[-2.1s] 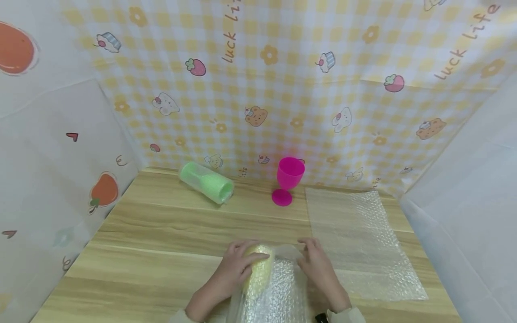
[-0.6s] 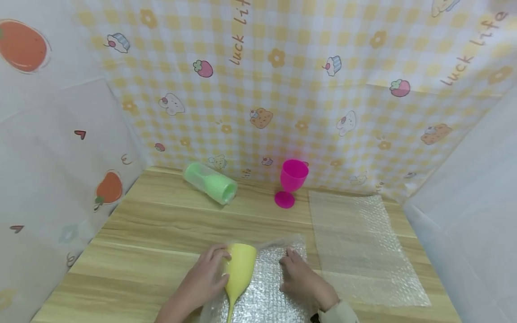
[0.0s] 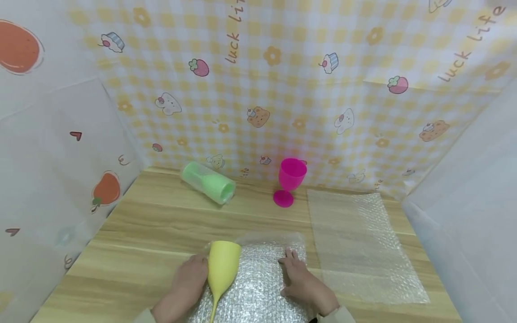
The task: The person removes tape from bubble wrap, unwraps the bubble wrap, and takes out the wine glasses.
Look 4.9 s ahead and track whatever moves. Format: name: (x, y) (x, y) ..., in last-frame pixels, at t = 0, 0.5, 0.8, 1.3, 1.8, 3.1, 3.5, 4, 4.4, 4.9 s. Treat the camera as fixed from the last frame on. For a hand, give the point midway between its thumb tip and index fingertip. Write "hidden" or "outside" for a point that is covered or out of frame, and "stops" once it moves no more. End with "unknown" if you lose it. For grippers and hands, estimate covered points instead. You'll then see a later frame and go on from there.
yellow plastic wine glass: (221, 279) (265, 287) (265, 287) (257, 287) (257, 268) (259, 187) (258, 181) stops
clear bubble wrap sheet: (252, 284) (245, 278) (244, 278) (244, 276) (244, 276) (244, 276) (244, 276) (248, 277) (244, 277) (241, 280)
left hand: (200, 275) (213, 269) (208, 266) (208, 262) (208, 264) (215, 261) (216, 262) (216, 255) (195, 243) (192, 253)
right hand: (277, 279) (279, 276) (278, 276) (254, 322) (249, 301) (253, 217) (249, 215) (282, 239) (291, 247) (297, 266)

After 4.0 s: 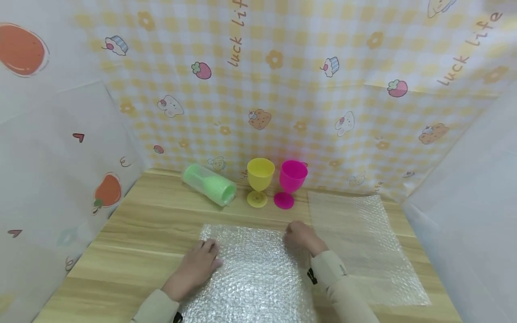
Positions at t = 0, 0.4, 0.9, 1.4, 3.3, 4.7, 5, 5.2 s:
clear bubble wrap sheet: (249, 278) (246, 278) (243, 281) (243, 292) (364, 242) (357, 248) stops
left hand: (217, 256) (196, 244) (194, 254) (217, 250) (328, 293) (323, 288) (305, 273) (263, 245)
right hand: (283, 240) (292, 248) (298, 267) (285, 276) (409, 249) (400, 262) (388, 244) (336, 235)

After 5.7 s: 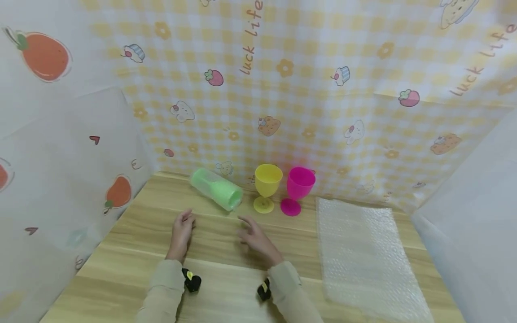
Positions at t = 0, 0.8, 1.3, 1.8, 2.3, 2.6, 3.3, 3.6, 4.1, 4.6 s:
green plastic wine glass: (219, 190) (220, 198) (232, 220) (252, 247) (260, 263) (261, 279) (262, 271) (269, 273) (260, 278) (269, 279)
clear bubble wrap sheet: (216, 188) (216, 197) (227, 220) (248, 247) (256, 265) (257, 284) (261, 278) (268, 280) (258, 285) (267, 287)
left hand: (188, 214) (178, 210) (194, 222) (213, 247) (224, 258) (234, 276) (246, 268) (250, 263) (261, 259) (273, 256)
right hand: (237, 224) (225, 217) (251, 233) (273, 263) (289, 267) (288, 270) (272, 266) (282, 261) (277, 264) (275, 272)

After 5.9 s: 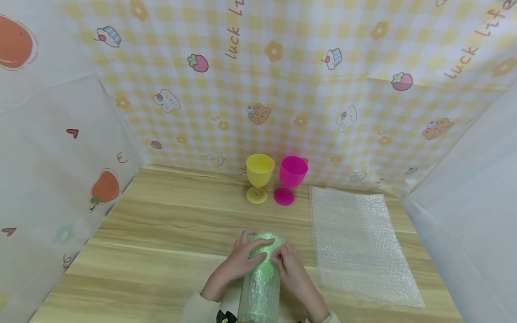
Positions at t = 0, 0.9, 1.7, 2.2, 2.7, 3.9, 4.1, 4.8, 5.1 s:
green plastic wine glass: (263, 273) (262, 273) (261, 273) (257, 272) (252, 271) (252, 271) (252, 271) (248, 272) (245, 271)
clear bubble wrap sheet: (261, 280) (260, 281) (258, 281) (256, 280) (250, 279) (252, 282) (255, 281) (267, 280) (267, 279)
left hand: (268, 248) (267, 249) (266, 252) (263, 251) (248, 247) (259, 246) (259, 247) (250, 250) (241, 248)
right hand: (269, 262) (269, 263) (276, 261) (266, 264) (274, 260) (263, 243) (268, 244) (296, 245) (300, 249)

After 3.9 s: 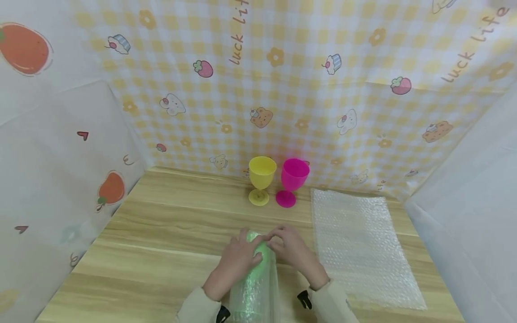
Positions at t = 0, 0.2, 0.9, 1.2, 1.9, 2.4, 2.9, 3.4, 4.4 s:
green plastic wine glass: (254, 271) (254, 271) (250, 272) (247, 271) (245, 271) (243, 270) (232, 268) (220, 266) (225, 267)
clear bubble wrap sheet: (254, 281) (257, 281) (269, 280) (269, 279) (263, 279) (262, 278) (258, 277) (249, 275) (247, 268)
left hand: (261, 246) (261, 247) (252, 250) (243, 248) (242, 249) (237, 247) (221, 268) (208, 260) (208, 255)
right hand: (264, 243) (270, 244) (297, 245) (301, 250) (270, 269) (272, 265) (273, 263) stops

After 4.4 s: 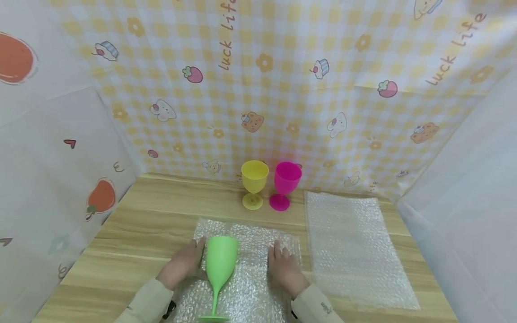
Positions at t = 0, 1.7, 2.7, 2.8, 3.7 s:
green plastic wine glass: (219, 273) (223, 196) (219, 182) stops
left hand: (202, 261) (225, 206) (218, 206) (215, 209) (189, 266)
right hand: (270, 265) (273, 287) (274, 286) unknown

